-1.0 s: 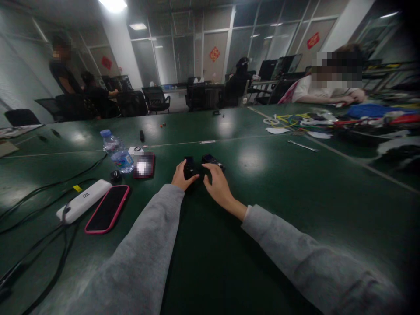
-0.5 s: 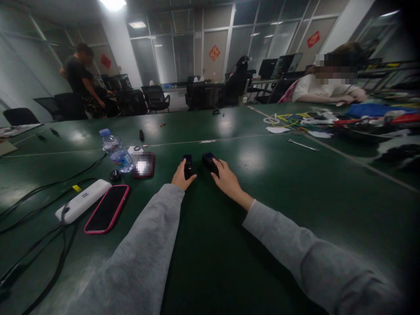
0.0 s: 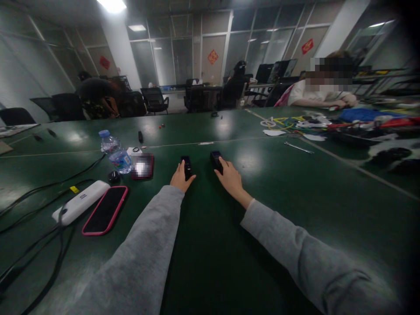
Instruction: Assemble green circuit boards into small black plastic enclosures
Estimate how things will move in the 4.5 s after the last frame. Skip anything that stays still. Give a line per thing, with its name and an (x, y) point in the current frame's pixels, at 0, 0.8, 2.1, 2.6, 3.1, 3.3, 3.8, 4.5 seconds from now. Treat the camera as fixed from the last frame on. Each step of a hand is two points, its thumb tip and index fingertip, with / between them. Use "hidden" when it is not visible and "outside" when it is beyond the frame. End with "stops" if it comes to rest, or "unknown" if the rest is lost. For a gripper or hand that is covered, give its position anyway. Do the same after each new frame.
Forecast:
black plastic enclosure: (186, 167) (185, 166) (184, 163) (173, 166) stops
black plastic enclosure: (217, 161) (216, 162) (201, 164) (202, 163) stops
left hand: (194, 176)/(183, 161) (195, 176)/(183, 160) (193, 173)/(181, 156) (177, 174)/(168, 159) (178, 173)/(170, 159) (183, 173)/(180, 163) (187, 175)/(188, 169) (175, 169)/(177, 160)
right hand: (217, 170)/(221, 158) (218, 170)/(222, 159) (199, 172)/(204, 159) (201, 172)/(205, 159) (201, 171)/(205, 159) (200, 172)/(198, 161) (195, 176)/(191, 167) (201, 172)/(200, 161)

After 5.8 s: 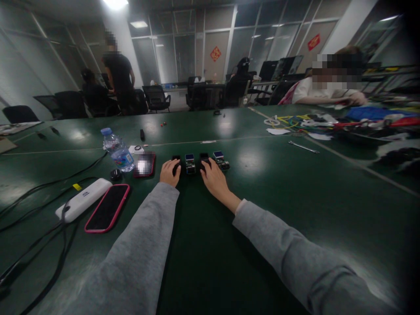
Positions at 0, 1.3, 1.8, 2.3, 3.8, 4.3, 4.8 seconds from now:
green circuit board with screen: (221, 160) (219, 160) (219, 161) (220, 162) hidden hidden (418, 225)
left hand: (179, 167)/(180, 161) (176, 164)/(178, 160) (175, 164)/(177, 160) (194, 176)/(190, 179) (203, 187)/(196, 191) stops
right hand: (203, 170)/(203, 161) (224, 160)/(219, 154) (219, 163)/(221, 157) (228, 160)/(230, 156) unknown

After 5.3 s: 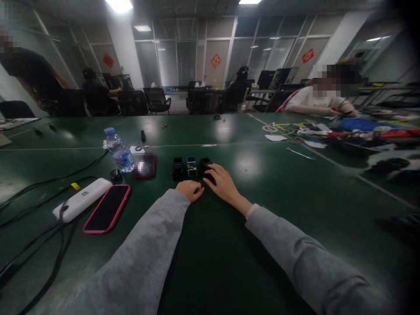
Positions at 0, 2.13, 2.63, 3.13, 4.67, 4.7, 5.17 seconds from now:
black plastic enclosure: (206, 166) hidden hidden (325, 204) (203, 203) stops
left hand: (205, 189)/(199, 193) (205, 189)/(197, 193) (204, 189)/(197, 193) (204, 183)/(197, 192) (199, 184)/(186, 190) (199, 184)/(187, 190) (196, 179)/(186, 187)

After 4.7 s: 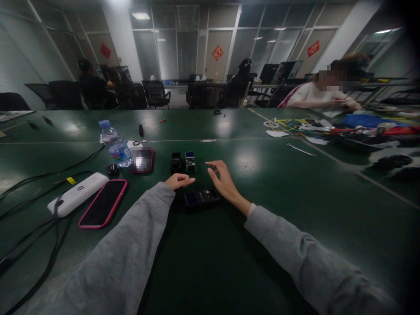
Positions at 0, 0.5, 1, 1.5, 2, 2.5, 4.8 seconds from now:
black plastic enclosure: (176, 163) (176, 163) (175, 163) (176, 163) (176, 164) (187, 166) hidden
green circuit board with screen: (190, 162) (192, 162) (197, 164) (228, 165) (293, 186) outside hidden
left hand: (196, 180)/(184, 185) (193, 174)/(183, 182) (180, 166)/(172, 157) (182, 169)/(174, 158) (182, 170)/(175, 160) (187, 170)/(183, 160) (190, 171)/(194, 178)
right hand: (210, 170)/(206, 164) (195, 176)/(197, 165) (196, 177)/(198, 167) (227, 172)/(231, 163) unknown

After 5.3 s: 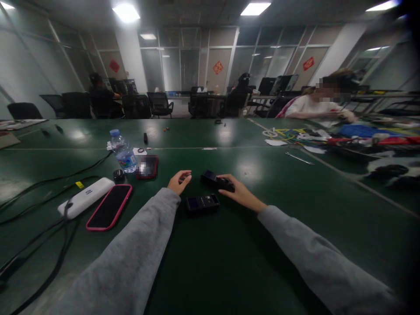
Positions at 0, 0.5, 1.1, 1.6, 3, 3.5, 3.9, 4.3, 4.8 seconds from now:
black plastic enclosure: (217, 182) (197, 175) (199, 176) (200, 177) (207, 173) (227, 165) (228, 162) (211, 161) (215, 164)
black plastic enclosure: (202, 204) (202, 204) (201, 202) (201, 197) (197, 184) (186, 168) stops
left hand: (191, 177)/(191, 172) (190, 176)/(189, 169) (188, 173)/(190, 169) (192, 192)/(189, 174) (202, 194)/(197, 176) (187, 180)/(185, 164) (185, 180)/(181, 173) (185, 180)/(181, 172) (181, 179)/(181, 172)
right hand: (222, 190)/(221, 177) (216, 195)/(210, 181) (204, 212)/(201, 190) (219, 183)/(208, 181) (213, 182)/(210, 178) (227, 174)/(226, 165) (229, 169)/(233, 158) (210, 168)/(214, 157) (195, 171)/(197, 158)

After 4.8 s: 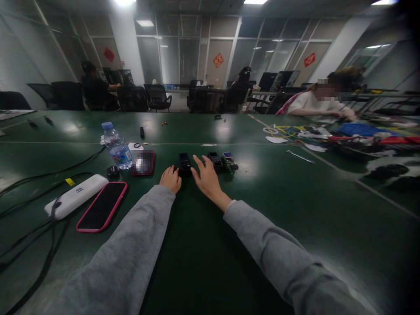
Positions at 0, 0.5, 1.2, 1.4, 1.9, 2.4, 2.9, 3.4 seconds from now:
black plastic enclosure: (185, 164) (180, 160) (196, 161) stops
green circuit board with screen: (230, 161) (230, 161) (230, 161) (230, 161) (231, 161) (288, 174) (330, 195) (417, 236)
left hand: (179, 177)/(179, 169) (165, 174)/(169, 167) (181, 176)/(181, 164) (180, 176)/(182, 166) (179, 175)/(182, 165) (170, 173)/(171, 168) stops
right hand: (194, 169)/(196, 155) (177, 170)/(179, 156) (195, 169)/(196, 157) (214, 165)/(212, 155) (232, 168)/(235, 159) (289, 185)/(295, 172) unknown

